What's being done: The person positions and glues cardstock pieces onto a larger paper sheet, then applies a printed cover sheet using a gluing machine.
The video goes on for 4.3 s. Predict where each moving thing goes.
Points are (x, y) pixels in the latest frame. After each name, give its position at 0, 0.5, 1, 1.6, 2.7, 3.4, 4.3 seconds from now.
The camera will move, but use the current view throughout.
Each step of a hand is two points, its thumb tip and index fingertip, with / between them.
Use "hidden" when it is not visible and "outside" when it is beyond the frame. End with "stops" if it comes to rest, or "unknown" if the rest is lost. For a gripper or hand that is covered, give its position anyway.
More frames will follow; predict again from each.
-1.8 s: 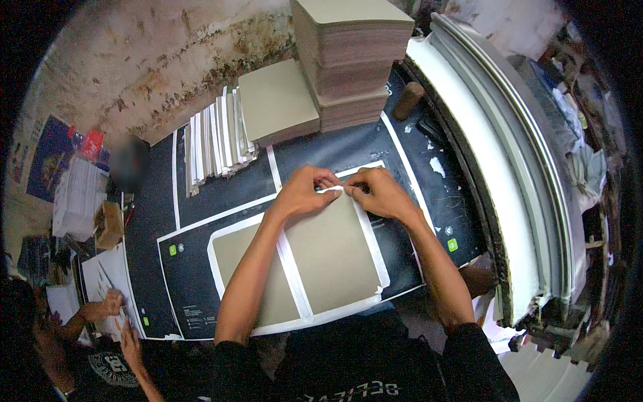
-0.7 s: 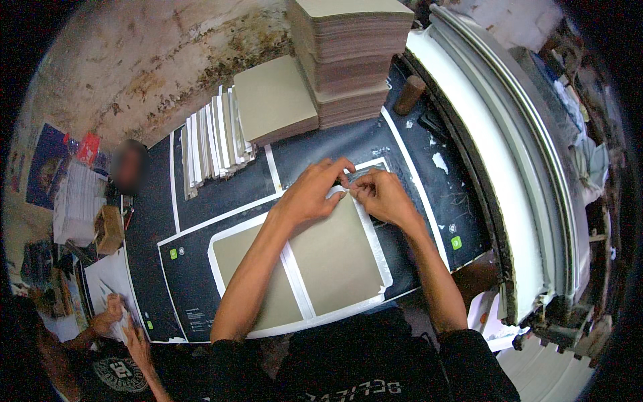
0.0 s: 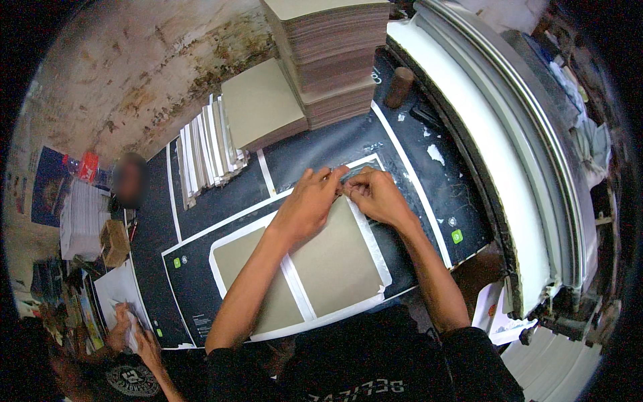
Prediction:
left hand: (327, 197)/(343, 167) (341, 233)/(342, 198) (340, 231)/(338, 193) (332, 197)/(343, 162) (340, 216)/(345, 178) (342, 238)/(329, 184) (337, 240)/(324, 194)
right hand: (350, 189)/(350, 187) (355, 185)/(350, 175) (356, 189)/(352, 179) (353, 196)/(352, 189) (351, 193)/(353, 189) (352, 207)/(351, 195) (338, 229)/(346, 179)

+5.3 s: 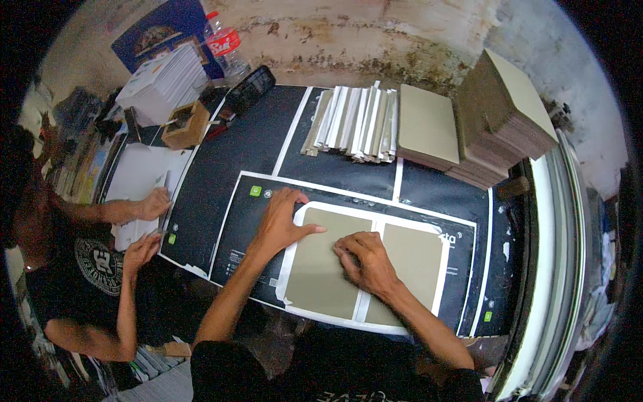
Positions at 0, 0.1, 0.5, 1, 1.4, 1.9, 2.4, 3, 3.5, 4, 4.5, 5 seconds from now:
left hand: (317, 228)/(302, 203) (316, 223)/(302, 204) (308, 213)/(303, 197) (304, 208)/(298, 183) (305, 220)/(297, 182) (300, 214)/(297, 179) (301, 210)/(291, 173) (300, 217)/(301, 177) (314, 238)/(284, 202) (311, 231)/(293, 210) (297, 214)/(283, 197) (298, 214)/(281, 194)
right hand: (344, 254)/(340, 247) (341, 256)/(336, 245) (328, 224)/(329, 209) (316, 206)/(323, 188) (323, 213)/(313, 200) (320, 212)/(313, 204) (321, 226)/(320, 216) (334, 232)/(318, 210) (324, 227)/(307, 182) (322, 216)/(307, 192) (309, 213)/(304, 205) (316, 215)/(311, 209)

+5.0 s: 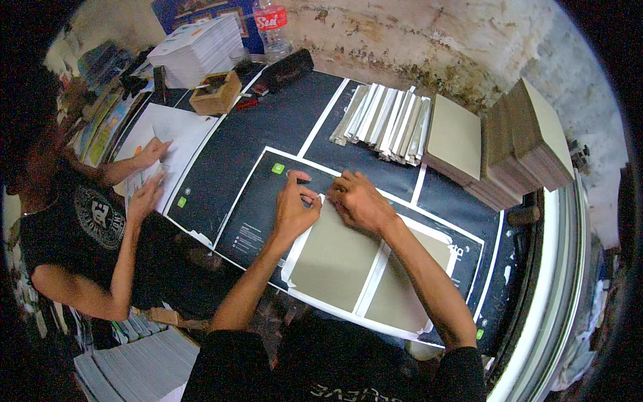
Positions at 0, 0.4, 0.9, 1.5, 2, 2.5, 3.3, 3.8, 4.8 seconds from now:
grey board book cover with white paper edges: (374, 267) (373, 265) (373, 267) (373, 267) (373, 265) (370, 266) (260, 215) (249, 211) (249, 211)
left hand: (318, 200)/(306, 176) (329, 223)/(323, 184) (338, 241)/(323, 198) (265, 250)/(242, 240) (282, 292)/(290, 296) (311, 302)/(321, 302) (207, 229)/(205, 223) (247, 238)/(233, 219) (468, 209)/(466, 192)
right hand: (337, 203)/(333, 197) (344, 218)/(337, 204) (351, 210)/(339, 165) (336, 222)/(334, 177) (344, 223)/(326, 193) (357, 269)/(359, 232) (429, 234)/(434, 227) (447, 226)/(451, 223) (474, 218)/(468, 226)

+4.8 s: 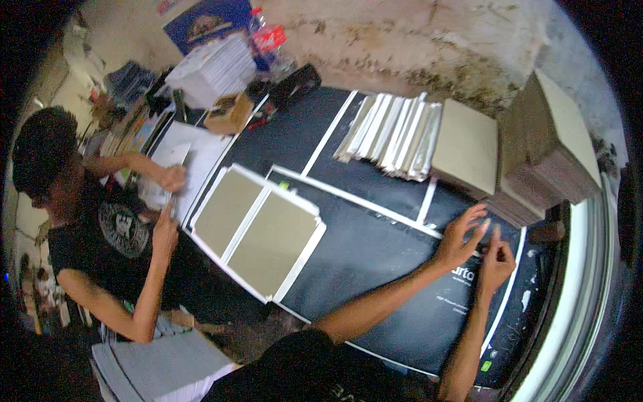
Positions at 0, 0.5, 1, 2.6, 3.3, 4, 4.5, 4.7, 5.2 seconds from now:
right hand: (493, 234)/(487, 243) (514, 249)/(509, 223) (489, 228)/(512, 215) (490, 241)/(502, 224) (486, 241)/(510, 225) (491, 246)/(509, 232) (494, 248)/(512, 233) (493, 247)/(507, 233) (490, 248)/(503, 233)

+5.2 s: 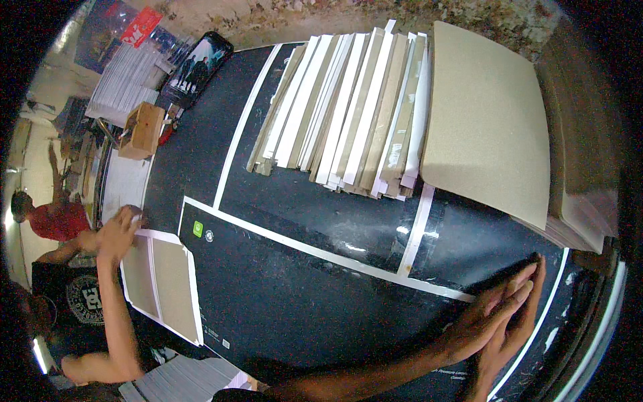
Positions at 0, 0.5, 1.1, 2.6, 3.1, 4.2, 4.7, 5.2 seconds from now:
left hand: (523, 290)/(529, 263) (520, 286)/(527, 257) (500, 240)/(527, 234) (520, 285)/(517, 275) unknown
right hand: (519, 291)/(541, 260) (516, 288)/(565, 267) (494, 293)/(532, 265) outside outside outside unknown

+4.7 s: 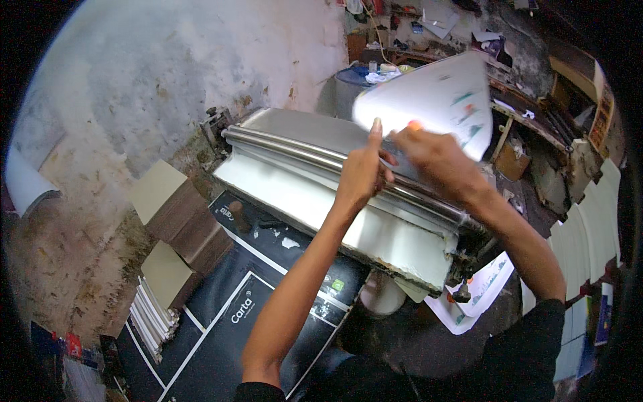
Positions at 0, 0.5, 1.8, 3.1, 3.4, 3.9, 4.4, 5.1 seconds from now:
white printed cover sheet: (434, 106) (368, 141) (359, 143) (226, 279) (259, 339) (245, 349) stops
left hand: (377, 134)/(386, 165) (305, 143)/(306, 166) (338, 190)/(337, 176) (135, 341)/(82, 313) (184, 374)/(159, 351) (210, 380)/(194, 370) outside (287, 369)/(289, 352)
right hand: (416, 156)/(394, 138) (350, 151)/(352, 139) (352, 159)/(351, 138) (377, 203)/(365, 178) (268, 260)/(262, 251) (302, 254)/(272, 218) (379, 249)/(353, 214) (351, 317)/(319, 288)

